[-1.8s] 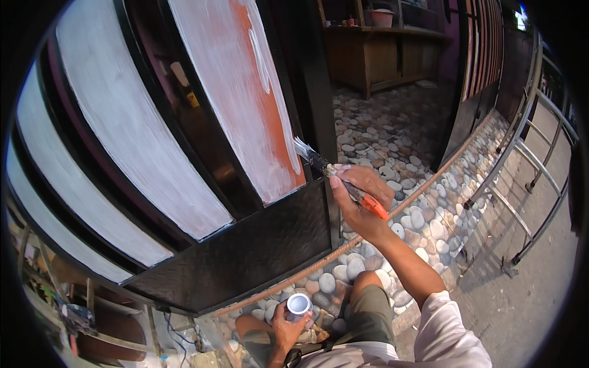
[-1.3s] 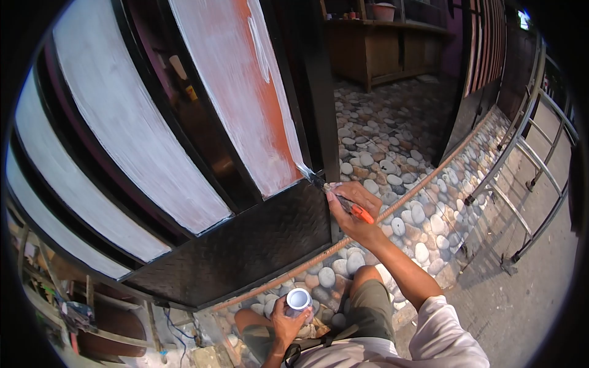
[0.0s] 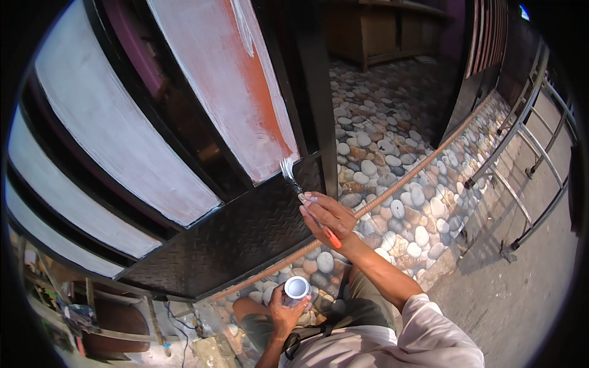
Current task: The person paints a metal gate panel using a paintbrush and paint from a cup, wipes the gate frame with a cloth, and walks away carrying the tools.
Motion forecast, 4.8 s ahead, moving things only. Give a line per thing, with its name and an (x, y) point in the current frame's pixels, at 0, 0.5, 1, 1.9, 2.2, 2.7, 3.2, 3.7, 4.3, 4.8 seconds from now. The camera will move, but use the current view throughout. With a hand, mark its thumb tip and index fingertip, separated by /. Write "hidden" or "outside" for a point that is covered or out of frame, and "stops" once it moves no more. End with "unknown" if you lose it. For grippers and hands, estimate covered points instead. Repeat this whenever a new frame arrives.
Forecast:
orange-handled paintbrush: (309, 206) (320, 206) (328, 168) (312, 47) (317, 151) outside (300, 106) outside outside outside
right hand: (305, 207)/(307, 202) (310, 208)/(316, 201) (312, 161)/(319, 155) (284, 42)/(292, 32) (309, 149)/(312, 144) outside (294, 98)/(295, 89) outside unknown

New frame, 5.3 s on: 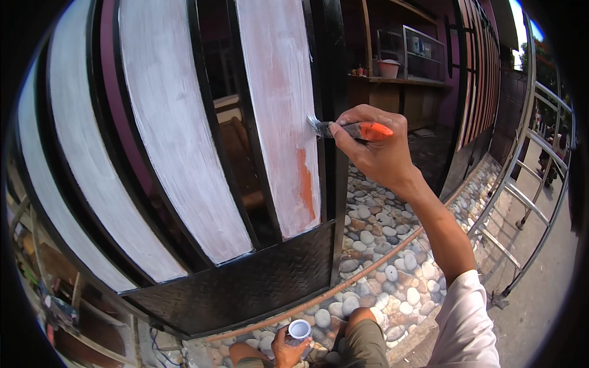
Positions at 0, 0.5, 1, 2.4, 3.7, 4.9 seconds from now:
orange-handled paintbrush: (348, 130) (328, 109) (326, 165) (342, 260) (342, 286) (337, 246)
small white paint cup: (298, 332) (298, 332) (300, 332) (299, 321) (303, 308) (297, 321)
left hand: (311, 338)/(294, 326) (311, 339)/(293, 327) (314, 339)/(295, 328) (309, 329)/(291, 315) (311, 316)/(294, 303) (308, 329)/(292, 316)
right hand: (334, 127)/(339, 123) (317, 116)/(316, 106) (316, 173)/(313, 165) (331, 265)/(336, 256) (335, 287)/(339, 284) (336, 253)/(333, 246)

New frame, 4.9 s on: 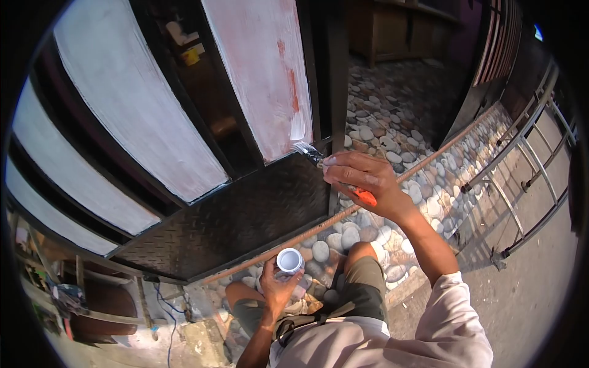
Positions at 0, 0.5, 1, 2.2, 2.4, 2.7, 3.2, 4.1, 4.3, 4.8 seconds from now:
orange-handled paintbrush: (333, 173) (335, 140) (329, 165) outside (331, 19) (359, 39) (342, 99) (341, 157) (342, 173) (316, 167)
right hand: (332, 183)/(326, 173) (333, 150)/(327, 139) (333, 172)/(326, 165) outside (316, 31)/(316, 15) (330, 39)/(340, 24) (333, 97)/(339, 90) (332, 158)/(336, 151) (337, 181)/(340, 172) (317, 177)/(307, 168)

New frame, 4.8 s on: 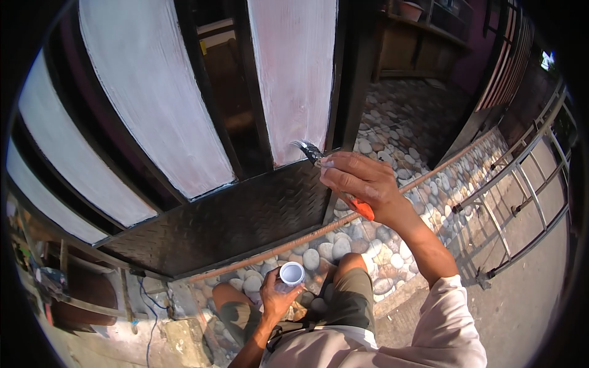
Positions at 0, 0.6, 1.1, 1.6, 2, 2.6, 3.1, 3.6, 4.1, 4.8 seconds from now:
orange-handled paintbrush: (333, 178) (330, 181) (312, 186) (313, 183) (327, 127) (331, 133) (314, 162) outside (324, 40) (322, 77)
right hand: (332, 187)/(325, 177) (332, 193)/(324, 184) (309, 190)/(302, 181) (307, 191)/(302, 179) (319, 130)/(312, 117) (325, 138)/(316, 127) (318, 176)/(310, 168) outside (309, 56)/(305, 43) (324, 85)/(315, 80)

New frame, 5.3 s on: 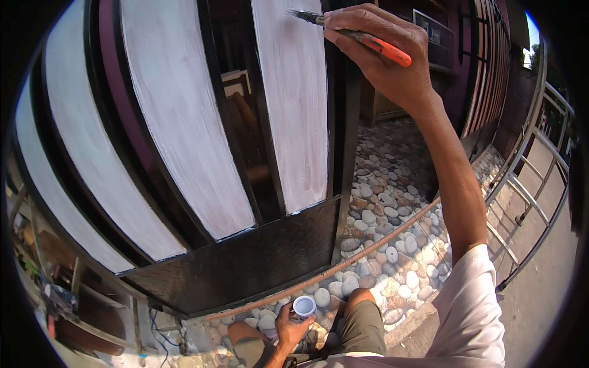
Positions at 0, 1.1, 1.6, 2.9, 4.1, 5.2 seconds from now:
orange-handled paintbrush: (347, 33) (363, 222) (340, 230) (352, 211) (352, 225) (332, 224)
right hand: (328, 40)/(326, 27) (356, 223)/(361, 217) (333, 232)/(340, 225) (340, 204)/(346, 198) (343, 220)/(349, 215) (322, 219)/(327, 212)

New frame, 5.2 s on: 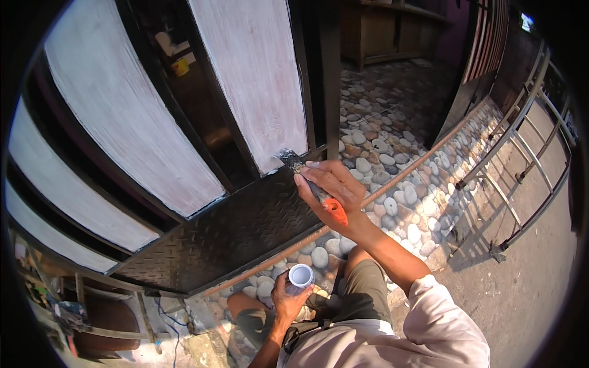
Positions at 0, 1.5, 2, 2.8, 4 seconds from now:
orange-handled paintbrush: (313, 186) outside (320, 26) (299, 267) (254, 304)
small white paint cup: hidden (296, 276) (294, 270) (287, 281) (245, 298)
right hand: (300, 180)/(305, 172) outside (308, 25)/(314, 17) (306, 274)/(295, 267) (303, 286)/(301, 279)

